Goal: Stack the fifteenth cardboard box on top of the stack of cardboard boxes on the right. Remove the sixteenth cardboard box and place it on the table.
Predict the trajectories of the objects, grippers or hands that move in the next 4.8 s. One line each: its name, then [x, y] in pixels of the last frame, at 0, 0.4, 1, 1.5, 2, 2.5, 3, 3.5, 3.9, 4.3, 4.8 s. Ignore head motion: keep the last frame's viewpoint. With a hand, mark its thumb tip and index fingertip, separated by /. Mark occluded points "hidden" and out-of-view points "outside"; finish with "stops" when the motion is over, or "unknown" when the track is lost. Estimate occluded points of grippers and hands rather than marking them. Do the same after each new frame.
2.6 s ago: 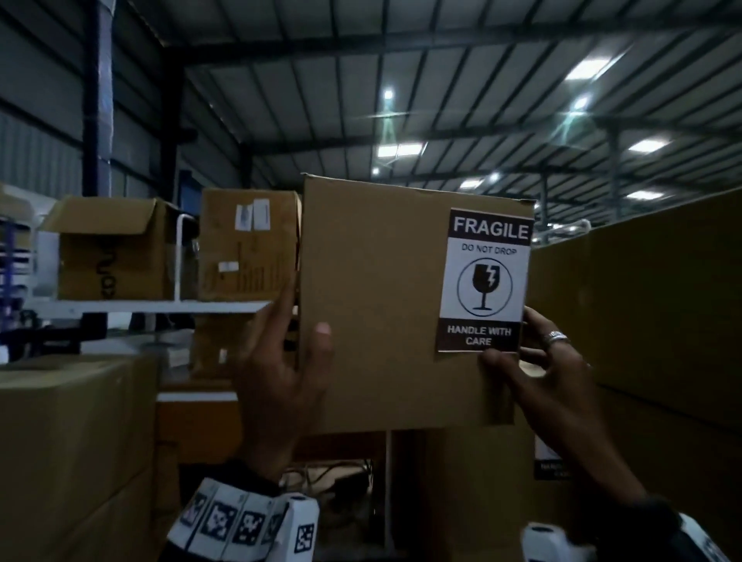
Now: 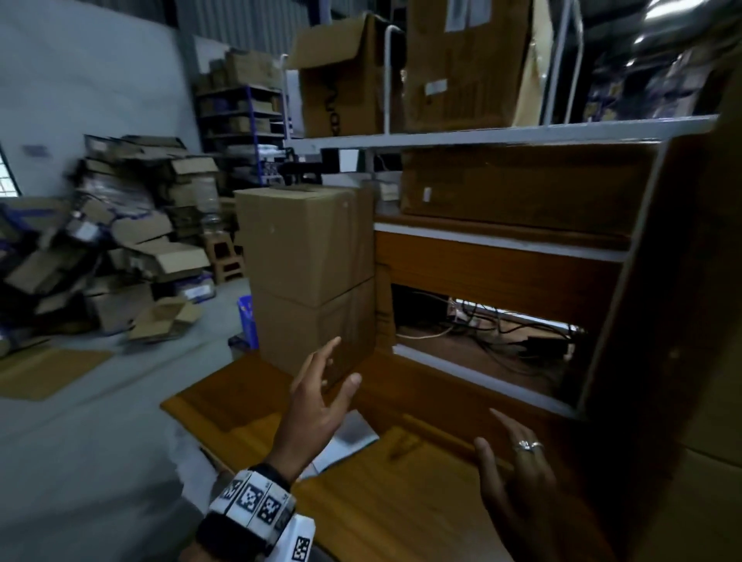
taped cardboard box with center seam: [306, 243] [306, 243] [307, 249] [320, 246] [409, 290] [476, 437] [489, 495] [495, 491] [513, 473] [519, 475] [519, 475]
white strip of labels: [344, 440] [344, 440] [344, 440] [344, 440] [344, 440] [344, 440] [344, 440] [344, 440] [344, 440] [344, 440] [290, 457]
left hand: [355, 376]/[341, 337] [257, 302]/[244, 279] [261, 263]/[243, 244] [256, 263]/[241, 239] [307, 304]/[303, 282] [354, 403]/[367, 399] [369, 409]/[384, 414] [377, 512]/[382, 440] [380, 423]/[411, 441] [337, 462]/[342, 440] [263, 481]/[274, 472]
right hand: [544, 545]/[543, 503] [349, 356]/[362, 339] [296, 274]/[320, 255] [312, 283]/[335, 259] [393, 364]/[427, 323] outside/[477, 537] outside outside/[599, 553] outside outside [285, 499]/[286, 508]

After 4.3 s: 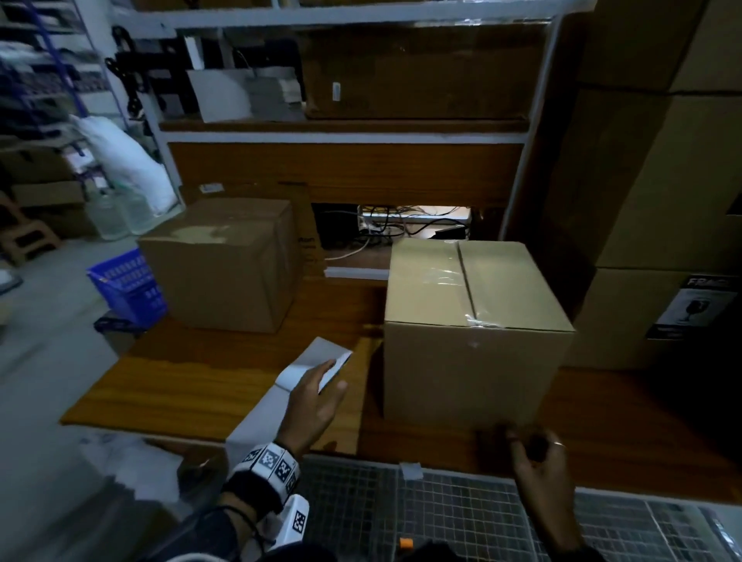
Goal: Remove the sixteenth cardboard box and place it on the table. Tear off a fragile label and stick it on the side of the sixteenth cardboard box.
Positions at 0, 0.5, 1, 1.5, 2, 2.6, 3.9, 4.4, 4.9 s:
white strip of labels: [284, 388] [262, 402] [220, 404] [250, 381] [257, 379] [260, 379] [222, 400] [228, 393] [299, 407]
fragile label sticker: hidden hidden hidden [263, 392] [255, 395] [251, 397] [252, 386] [298, 335] [283, 366]
left hand: [345, 380]/[337, 361] [263, 432]/[266, 421] [214, 430]/[229, 419] [225, 424]/[224, 413] [218, 426]/[216, 411] [204, 429]/[206, 419] [208, 436]/[205, 422] [212, 423]/[208, 421] [264, 378]/[260, 352]
right hand: [508, 433]/[511, 430] [310, 431]/[312, 439] [237, 428]/[255, 415] [337, 338]/[334, 343] [279, 367]/[281, 370] [220, 434]/[226, 433] [272, 381]/[269, 390] [335, 315]/[329, 317] [301, 326]/[303, 317]

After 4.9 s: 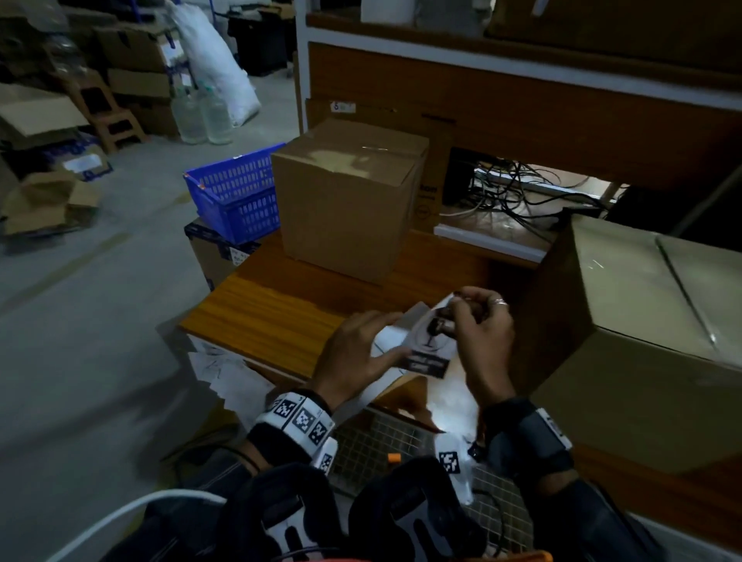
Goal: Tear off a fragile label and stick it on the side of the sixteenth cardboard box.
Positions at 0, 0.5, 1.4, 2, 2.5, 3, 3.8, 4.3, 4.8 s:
fragile label sticker: [430, 340] [416, 354] outside outside outside outside outside outside outside
left hand: [409, 348]/[400, 316] [400, 347]/[399, 342] [731, 436]/[706, 396] outside outside outside outside outside [698, 402]/outside
right hand: [460, 300]/[465, 290] [455, 345]/[467, 327] outside/[731, 478] outside outside [741, 458]/[732, 441] [721, 451]/[728, 453] outside outside

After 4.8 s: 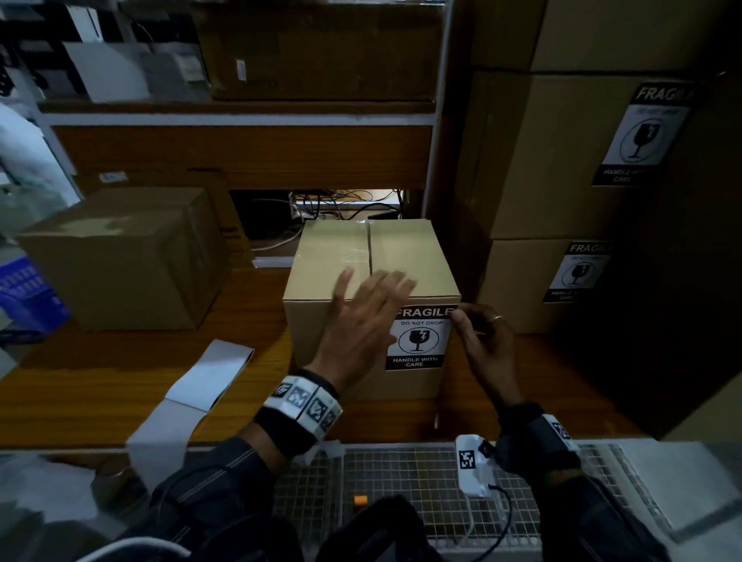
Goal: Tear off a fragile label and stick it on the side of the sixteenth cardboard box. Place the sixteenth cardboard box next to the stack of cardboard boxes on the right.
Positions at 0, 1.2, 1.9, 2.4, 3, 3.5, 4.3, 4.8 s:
taped cardboard box with center seam: [370, 300] [455, 355] [541, 367] [556, 342] [559, 339] [570, 330] stops
taped plain cardboard box: [130, 257] [130, 257] [130, 257] [130, 257] [130, 257] [130, 257] [130, 257] [79, 237]
fragile label sticker: [419, 337] [528, 392] [644, 423] [672, 383] [679, 378] [675, 379] hidden hidden
left hand: [391, 335]/[404, 276] [392, 431]/[370, 367] [496, 447]/[464, 377] [529, 409]/[501, 346] [534, 402]/[502, 342] [432, 397]/[398, 354] [91, 303]/[61, 291] [47, 233]/[9, 228]
right hand: [455, 314]/[454, 307] [550, 435]/[537, 393] [661, 441]/[651, 421] [646, 406]/[672, 389] [634, 405]/[679, 389] [525, 448]/[528, 447] [227, 317]/[224, 314] [149, 255]/[159, 241]

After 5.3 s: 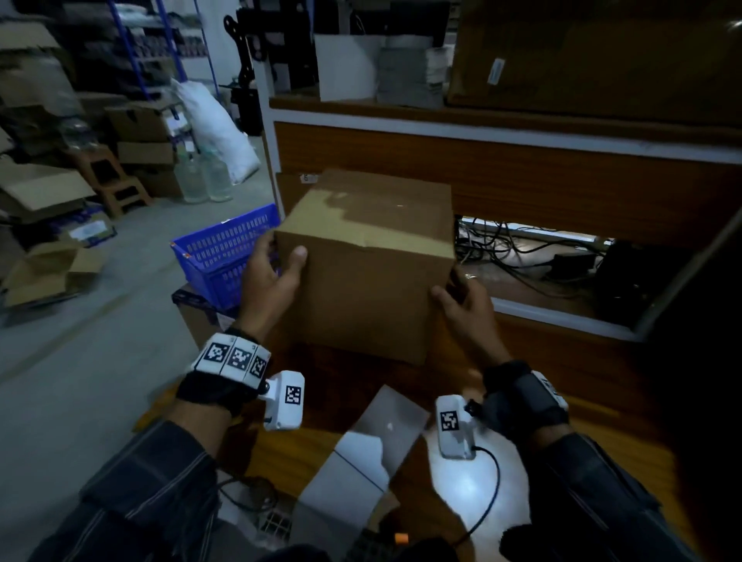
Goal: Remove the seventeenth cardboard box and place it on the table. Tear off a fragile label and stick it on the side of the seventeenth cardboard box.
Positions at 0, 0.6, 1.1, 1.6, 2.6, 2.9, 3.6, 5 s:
taped plain cardboard box: [369, 262] [573, 366] [571, 371] stops
white strip of labels: [362, 463] [362, 463] [362, 463] [365, 465] [302, 450] [302, 447] [334, 417] [335, 418]
fragile label sticker: hidden hidden hidden hidden hidden [302, 439] [313, 428] [305, 448]
left hand: [300, 247]/[285, 228] [525, 395]/[507, 340] [507, 428]/[488, 374] [351, 481]/[348, 457] [279, 458]/[282, 446] [268, 470]/[286, 453] [280, 476]/[272, 461] [264, 493]/[265, 479]
right hand: [436, 287]/[438, 265] outside/[741, 416] outside [489, 511]/[481, 507] [306, 458]/[316, 465] [330, 430]/[325, 418] [380, 391]/[377, 391] [283, 498]/[292, 492]

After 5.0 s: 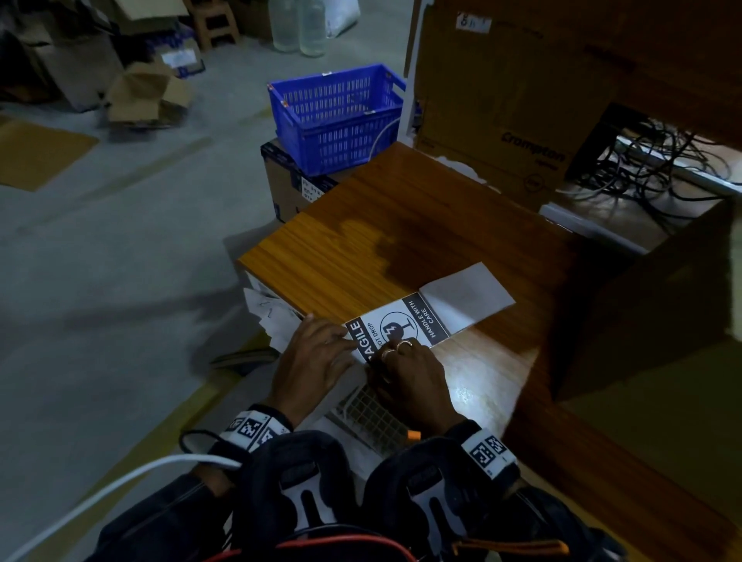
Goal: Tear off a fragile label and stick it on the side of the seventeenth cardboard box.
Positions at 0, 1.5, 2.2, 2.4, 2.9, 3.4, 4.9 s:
fragile label sticker: [397, 330] [519, 334] [622, 464] [725, 514] outside outside outside
left hand: [350, 355]/[352, 344] [444, 357]/[441, 327] [600, 421]/[593, 404] [716, 473]/[703, 449] outside outside outside
right hand: [370, 367]/[376, 364] [548, 305]/[537, 303] [704, 469]/[712, 449] outside outside outside outside

